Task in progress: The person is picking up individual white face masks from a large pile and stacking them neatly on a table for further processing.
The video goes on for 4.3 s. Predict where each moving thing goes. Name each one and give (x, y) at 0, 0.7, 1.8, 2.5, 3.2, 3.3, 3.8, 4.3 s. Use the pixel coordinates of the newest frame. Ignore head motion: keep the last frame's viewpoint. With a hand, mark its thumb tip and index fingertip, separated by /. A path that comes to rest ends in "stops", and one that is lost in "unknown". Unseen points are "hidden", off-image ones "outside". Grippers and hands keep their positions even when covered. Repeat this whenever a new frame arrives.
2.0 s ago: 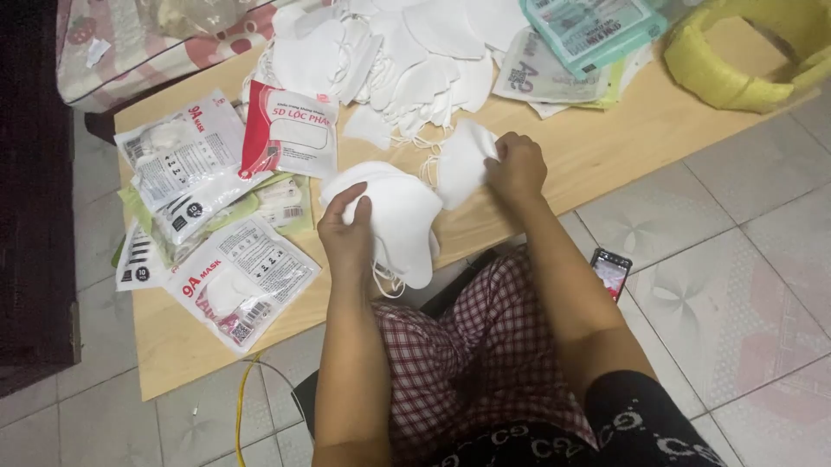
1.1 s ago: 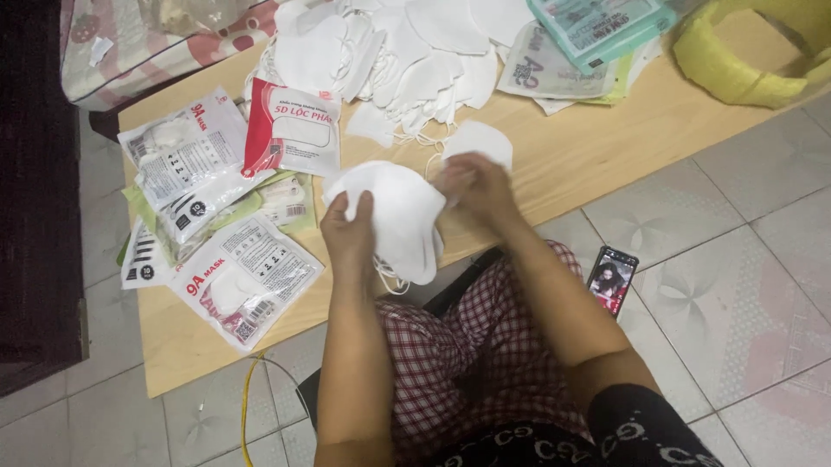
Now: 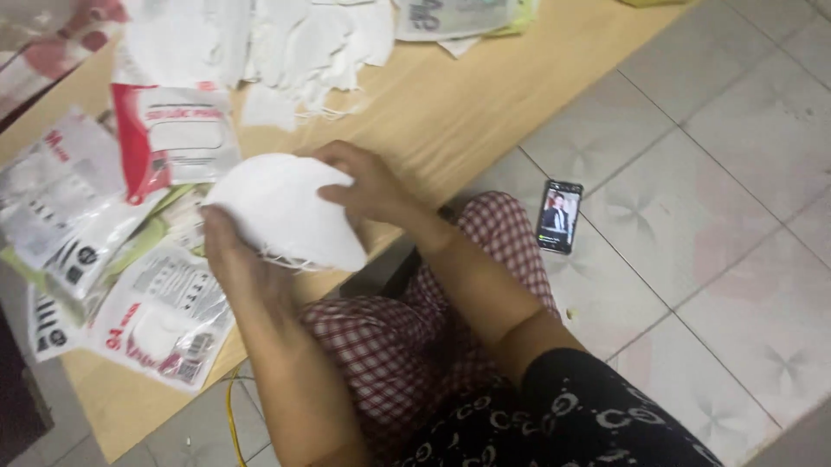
stack of white face masks: (283, 218) (181, 260) (295, 249) (316, 230) (340, 243) (348, 239) (347, 248) (336, 246)
stack of white face masks: hidden (298, 198) (347, 178) (327, 190) stops
white face mask: hidden hidden hidden (376, 146) (346, 226) (343, 231) hidden hidden
white face mask: hidden hidden hidden hidden hidden (383, 153) (343, 217) (339, 238)
left hand: (201, 208)/(216, 198) (166, 267)/(170, 219) (243, 244)/(231, 225) (282, 218)/(277, 201) (283, 228)/(294, 214) (288, 231)/(300, 220) (297, 230)/(306, 220) (307, 232)/(264, 220)
right hand: (318, 194)/(314, 161) (274, 259)/(262, 205) (367, 188)/(374, 156) (397, 162)/(411, 114) (377, 200)/(383, 180) (368, 202)/(374, 182) (376, 190)/(375, 180) (358, 213)/(365, 192)

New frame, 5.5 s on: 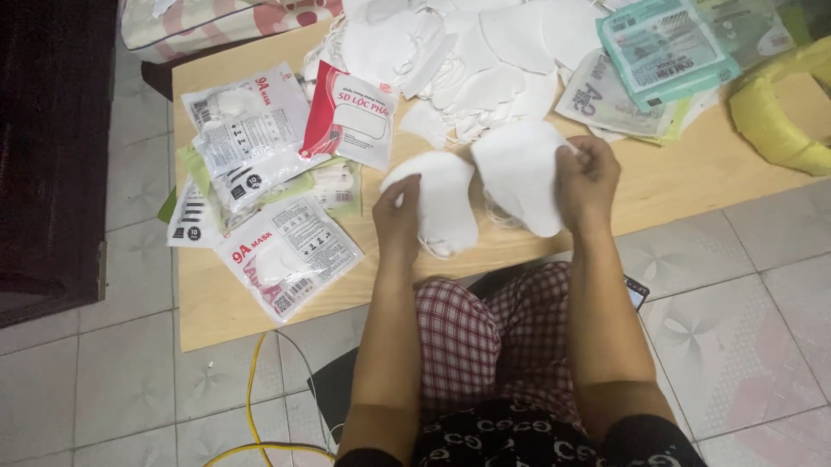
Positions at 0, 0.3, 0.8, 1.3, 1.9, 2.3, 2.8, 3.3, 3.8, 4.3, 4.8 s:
stack of white face masks: (435, 201) (461, 209) (449, 202) (444, 203) (441, 205) (454, 205) (448, 203) stops
white face mask: (522, 171) (466, 198) (450, 198) (444, 200) hidden hidden hidden hidden hidden hidden hidden
white face mask: hidden hidden (516, 162) (517, 162) (509, 176) (454, 201) (448, 199) (447, 198) hidden hidden hidden
white face mask: hidden hidden hidden hidden hidden hidden (512, 159) (510, 158) (501, 165) (447, 199) (443, 198)
left hand: (414, 180)/(415, 173) (450, 180)/(438, 174) (431, 188)/(428, 174) (425, 189)/(426, 176) (423, 180)/(424, 174) (433, 187)/(411, 166) (429, 188)/(429, 175) (428, 188)/(429, 175) (425, 178)/(425, 172) (427, 184)/(392, 157) (424, 188)/(424, 174)
right hand: (565, 149)/(567, 142) (502, 181)/(503, 172) (541, 171)/(560, 145) (547, 163)/(554, 155) (545, 161)/(543, 156) (519, 165)/(526, 150) (536, 165)/(554, 145) (538, 167)/(550, 146) (524, 150)/(534, 145) (520, 156)/(530, 142) (527, 151)/(534, 135)

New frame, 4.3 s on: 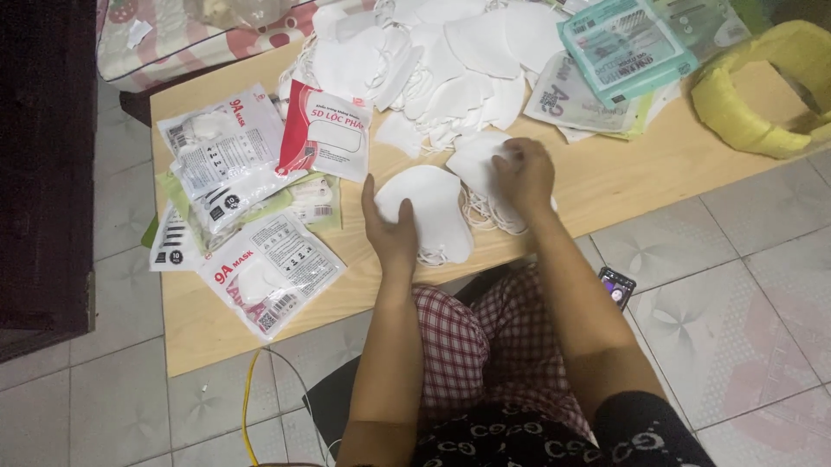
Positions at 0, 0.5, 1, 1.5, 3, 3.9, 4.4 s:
white face mask: (483, 163) (481, 163) (434, 201) (426, 207) hidden hidden hidden
white face mask: hidden hidden hidden (491, 164) (438, 210) (428, 213) (425, 210)
left hand: (406, 197)/(370, 173) (405, 201)/(404, 187) (403, 193)/(392, 185) (405, 201)/(401, 185) (396, 195)/(401, 193) (402, 200)/(387, 185) (402, 198)/(402, 187)
right hand: (497, 162)/(506, 148) (505, 157)/(510, 141) (453, 188)/(463, 184) (511, 168)/(530, 141) (464, 177)/(464, 173) (499, 163)/(508, 151) (514, 157)/(517, 143)

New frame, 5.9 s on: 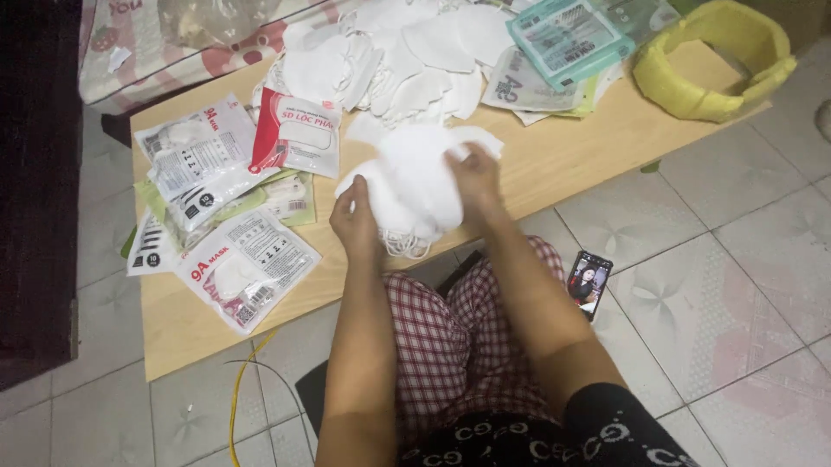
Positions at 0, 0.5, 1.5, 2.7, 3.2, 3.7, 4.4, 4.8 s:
stack of white face masks: (393, 208) (393, 210) (402, 200) (402, 208) (403, 190) (398, 190) (402, 186) (401, 182)
white face mask: (422, 171) (394, 205) hidden hidden hidden hidden hidden hidden
white face mask: hidden hidden hidden (454, 150) (440, 131) (400, 184) hidden hidden
white face mask: hidden hidden hidden hidden hidden (461, 155) (403, 152) (401, 174)
left hand: (360, 182)/(360, 185) (366, 194)/(334, 173) (378, 184)/(376, 172) (373, 193)/(370, 183) (371, 159)/(369, 158) (364, 167)/(358, 168) (362, 162)/(365, 160) (371, 165)/(364, 154)
right hand: (442, 157)/(452, 150) (479, 170)/(491, 160) (483, 158)/(484, 155) (471, 140)/(486, 124) (473, 112)/(474, 108) (486, 140)/(500, 126) (433, 135)/(436, 119) (436, 136)/(450, 123)

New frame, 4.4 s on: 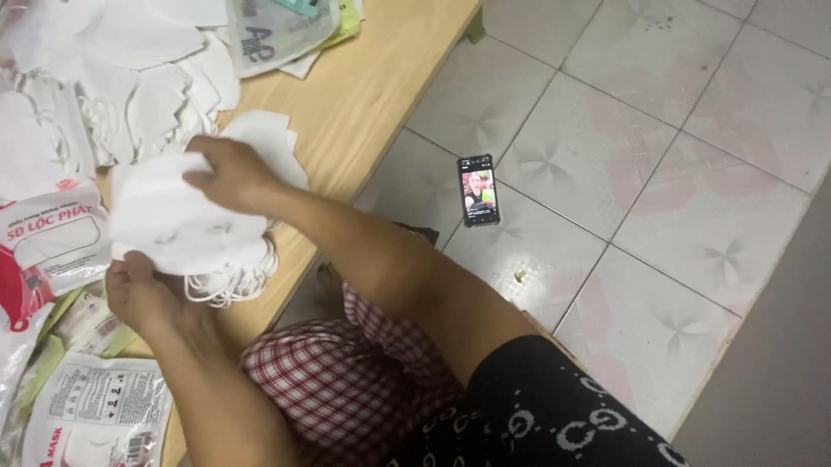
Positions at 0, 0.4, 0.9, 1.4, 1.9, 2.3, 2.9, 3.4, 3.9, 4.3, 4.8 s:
stack of white face masks: (208, 246) (204, 244) (211, 243) (214, 253) (215, 241) (207, 248) (205, 254) (212, 251) (188, 261) (209, 263) (219, 265)
white face mask: (175, 214) (196, 236) (208, 237) hidden hidden hidden hidden hidden hidden hidden hidden
white face mask: hidden hidden (244, 154) (189, 204) (212, 232) (206, 237) (203, 247) (211, 245) (182, 255) (206, 257) hidden
white face mask: hidden hidden hidden hidden hidden hidden hidden hidden hidden (261, 178) (250, 159)
left hand: (133, 257)/(134, 253) (146, 254)/(130, 245) (155, 252)/(132, 245) (141, 261)/(141, 248) (156, 249)/(119, 244) (150, 250)/(113, 248) (159, 261)/(121, 252) (168, 266)/(136, 256) (74, 287)/(109, 266) (172, 273)/(123, 251) (181, 260)/(178, 249)
right hand: (193, 178)/(187, 154) (200, 174)/(216, 143) (271, 148)/(269, 153) (225, 185)/(215, 188) (298, 162)/(298, 154) (411, 181)/(406, 172) (431, 187)/(421, 178) (315, 206)/(307, 193) (204, 252)/(173, 199) (268, 148)/(273, 115) (260, 126)/(262, 113)

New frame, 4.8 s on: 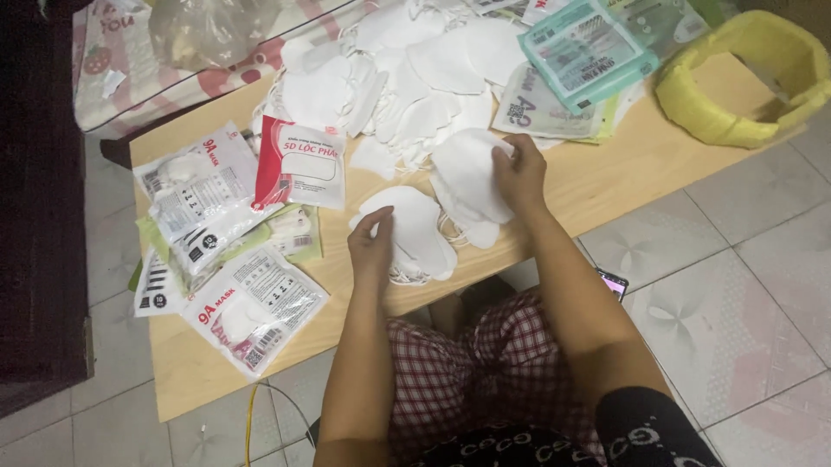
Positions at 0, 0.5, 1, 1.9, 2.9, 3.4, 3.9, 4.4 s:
stack of white face masks: (408, 233) (402, 232) (390, 229) (405, 232) (406, 240) (404, 229) (414, 232) (415, 237)
white face mask: (471, 171) (400, 227) (391, 224) hidden hidden hidden hidden hidden
white face mask: hidden hidden (443, 174) (410, 195) hidden hidden hidden hidden
white face mask: hidden hidden hidden (478, 178) (437, 189) (401, 223) (411, 227) hidden
white face mask: hidden hidden hidden hidden hidden (452, 182) (451, 174) (454, 163)
left hand: (388, 215)/(389, 206) (381, 207)/(358, 220) (368, 208)/(354, 203) (374, 201)/(375, 193) (375, 202)/(381, 202) (394, 204)/(349, 202) (390, 215)/(388, 201) (385, 210)/(387, 207)
right hand: (497, 153)/(504, 145) (436, 178)/(447, 168) (456, 174)/(463, 156) (438, 176)/(425, 184) (447, 176)/(449, 173) (457, 183)/(477, 158) (467, 178)/(468, 167) (474, 157)/(481, 137)

